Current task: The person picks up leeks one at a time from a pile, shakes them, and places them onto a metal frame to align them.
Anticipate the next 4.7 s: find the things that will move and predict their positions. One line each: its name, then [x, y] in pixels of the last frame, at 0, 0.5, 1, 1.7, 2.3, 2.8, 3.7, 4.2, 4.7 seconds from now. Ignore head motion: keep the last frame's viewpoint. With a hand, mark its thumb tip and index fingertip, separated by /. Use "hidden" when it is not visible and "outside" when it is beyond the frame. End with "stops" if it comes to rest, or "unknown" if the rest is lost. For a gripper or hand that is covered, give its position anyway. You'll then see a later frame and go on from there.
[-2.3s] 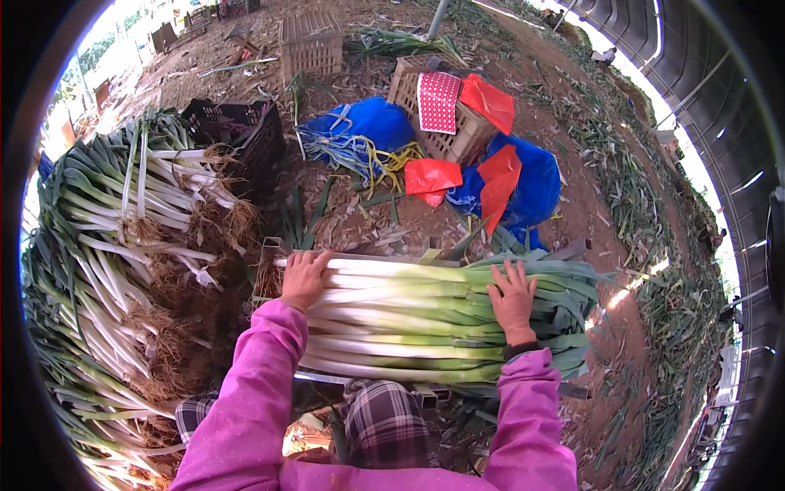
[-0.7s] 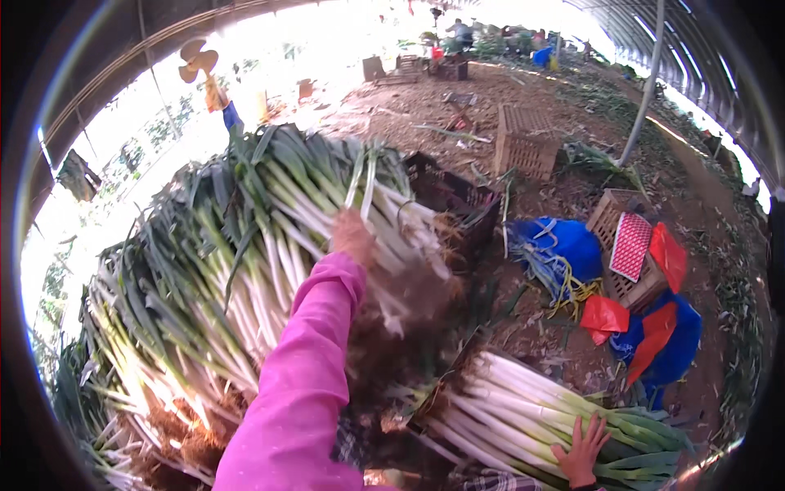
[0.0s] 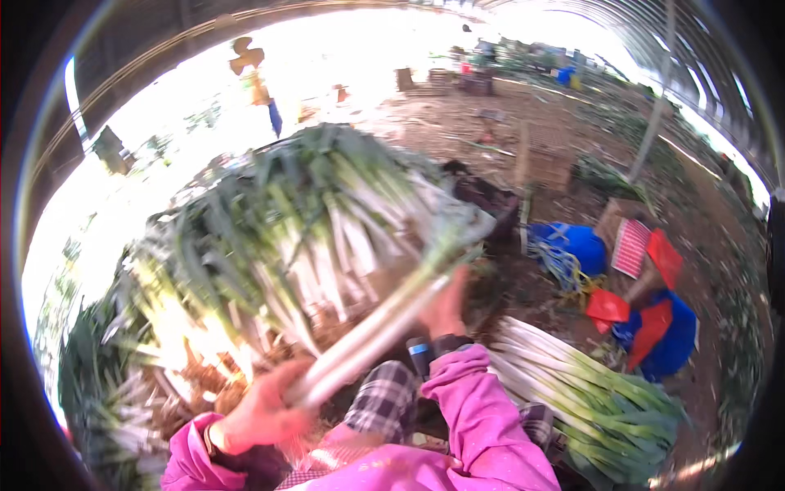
pair of leeks: [392, 317] [485, 407] [555, 402] [574, 401] [584, 404] [590, 368] [587, 370] [587, 367] [574, 368]
left hand: [321, 405]/[325, 362] [340, 420]/[347, 393] [504, 348]/[508, 343] [519, 373]/[528, 364] [531, 376]/[537, 365] [538, 341]/[544, 332] [538, 351]/[545, 334] [543, 356]/[542, 348] [535, 346]/[532, 334]
right hand: [475, 267]/[436, 266] [681, 292]/[659, 233] [633, 432]/[620, 434] [606, 434]/[618, 408] [628, 448]/[643, 421] [616, 401]/[629, 382] [609, 397]/[625, 378] [623, 393]/[634, 380] [607, 392]/[616, 379]

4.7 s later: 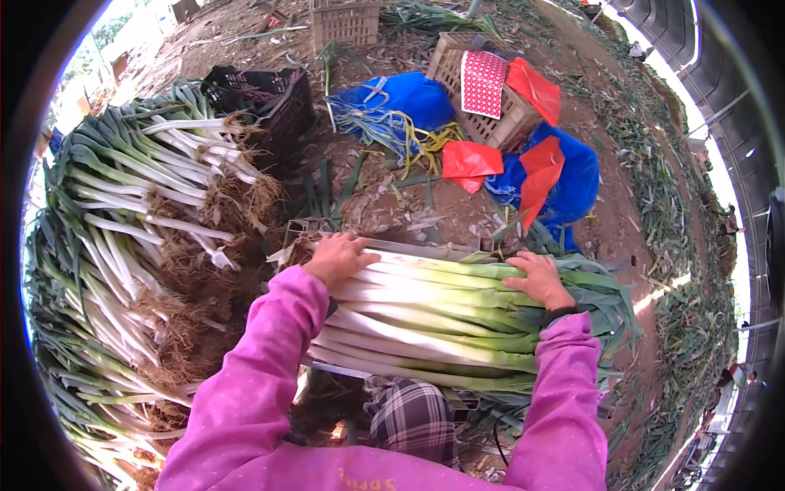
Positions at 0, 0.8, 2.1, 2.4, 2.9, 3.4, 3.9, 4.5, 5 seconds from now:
bunch of leeks: hidden hidden [111, 379] [111, 379] [132, 369] [133, 373] [120, 438] [126, 439] outside
left hand: [372, 258]/[364, 241] [363, 257]/[359, 229] [343, 277]/[337, 258] [156, 374]/[155, 379] [192, 385]/[189, 385] [190, 382]/[189, 381] [201, 478]/[210, 471] [170, 454]/[166, 446] outside
right hand: [501, 280]/[507, 256] [553, 285]/[568, 264] [493, 279]/[491, 264] [490, 267]/[487, 252] [459, 257]/[462, 225] [390, 353]/[382, 324] [193, 449]/[207, 450] [190, 461]/[194, 461] outside

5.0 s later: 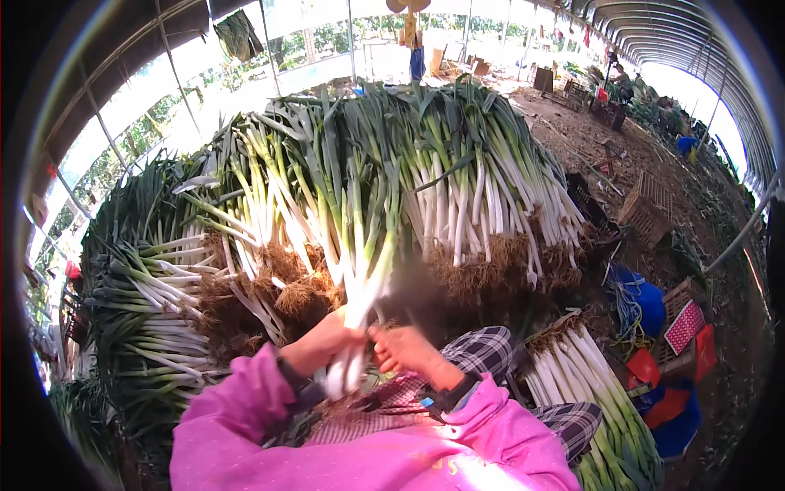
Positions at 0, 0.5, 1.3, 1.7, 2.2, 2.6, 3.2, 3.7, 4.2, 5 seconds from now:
bunch of leeks: [367, 252] [432, 331] [588, 429] [581, 414] hidden hidden hidden hidden hidden hidden
small bunch of leeks: hidden hidden hidden hidden [353, 220] [362, 216] [359, 189] [369, 174] [363, 170] [397, 301]
left hand: [369, 337]/[374, 319] [322, 459]/[345, 393] [569, 369]/[578, 362] [558, 350]/[572, 347] [432, 255]/[428, 253] [387, 274]/[381, 274] [366, 230]/[361, 225] [389, 213]/[383, 207] [399, 205]/[382, 190] [325, 444]/[339, 376]
right hand: [374, 325]/[381, 338] [516, 257]/[467, 230] [606, 476]/[601, 481] [598, 454]/[632, 441] [618, 468]/[642, 458] [648, 400]/[669, 384] [631, 459]/[654, 451] [628, 455]/[649, 449] [623, 475]/[640, 473] [491, 262]/[443, 231]

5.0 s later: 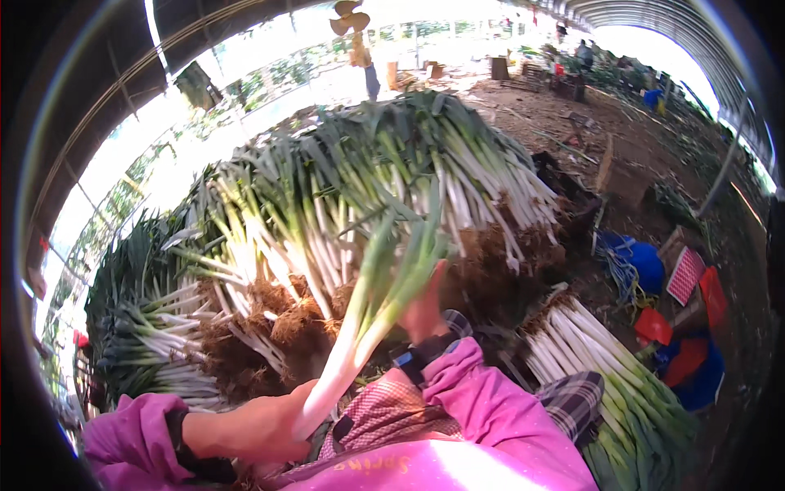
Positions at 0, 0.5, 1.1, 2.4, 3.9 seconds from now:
small bunch of leeks: [370, 313] [635, 340] [590, 413] [579, 414] [579, 414]
left hand: [312, 451]/[320, 389] [512, 311]/[552, 285] [555, 356]/[568, 346] [543, 331]/[544, 330] [546, 369]/[570, 348]
right hand: [450, 258]/[399, 240] [718, 379]/[720, 323] [645, 474]/[635, 472] [639, 477]/[637, 475] outside

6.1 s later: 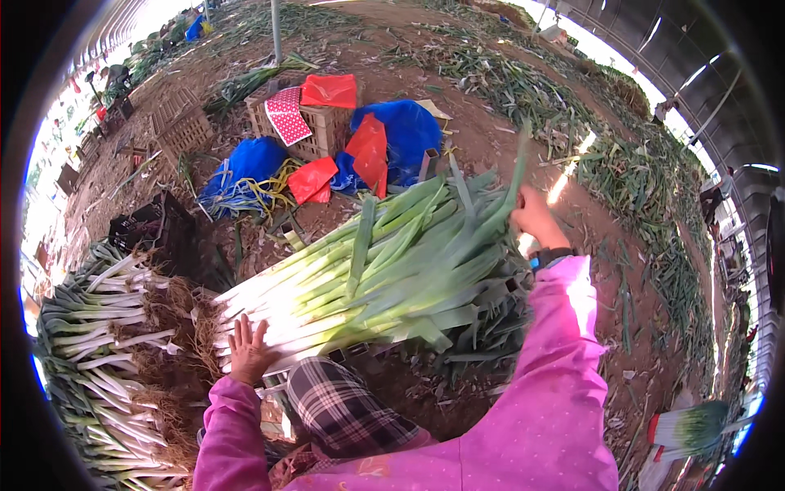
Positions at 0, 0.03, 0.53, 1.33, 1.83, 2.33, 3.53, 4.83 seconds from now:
left hand: [277, 354]/[263, 320] [278, 354]/[263, 319] [278, 353]/[263, 318] [278, 353]/[261, 320] [287, 349]/[271, 316] [287, 366]/[262, 339] [139, 421]/[142, 427] [229, 329]/[219, 314]
right hand: [512, 205]/[512, 197] [515, 210]/[514, 201] [511, 245]/[510, 255] [529, 264]/[536, 266] [448, 276]/[453, 263] [372, 304]/[370, 285] [365, 298]/[363, 281] [369, 290]/[358, 264]

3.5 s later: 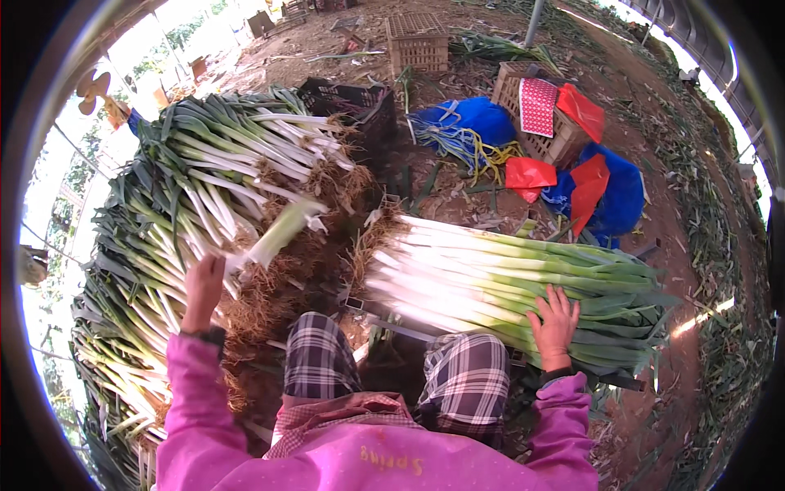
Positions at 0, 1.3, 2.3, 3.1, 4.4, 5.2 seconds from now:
slender leek: [227, 184] [227, 184] [213, 171] [234, 165] [216, 175] hidden
thick leek: hidden hidden [188, 194] [188, 194] [188, 194] [179, 222]
left hand: [228, 262]/[224, 268] [396, 250]/[396, 231] [236, 170]/[235, 169] [257, 194]/[248, 181] [292, 264]/[290, 264] [207, 239]/[203, 243]
right hand: [530, 312]/[540, 297] [537, 307]/[547, 281] [538, 317]/[555, 293] [541, 316]/[560, 293] [533, 314]/[545, 291] [540, 309]/[561, 287]

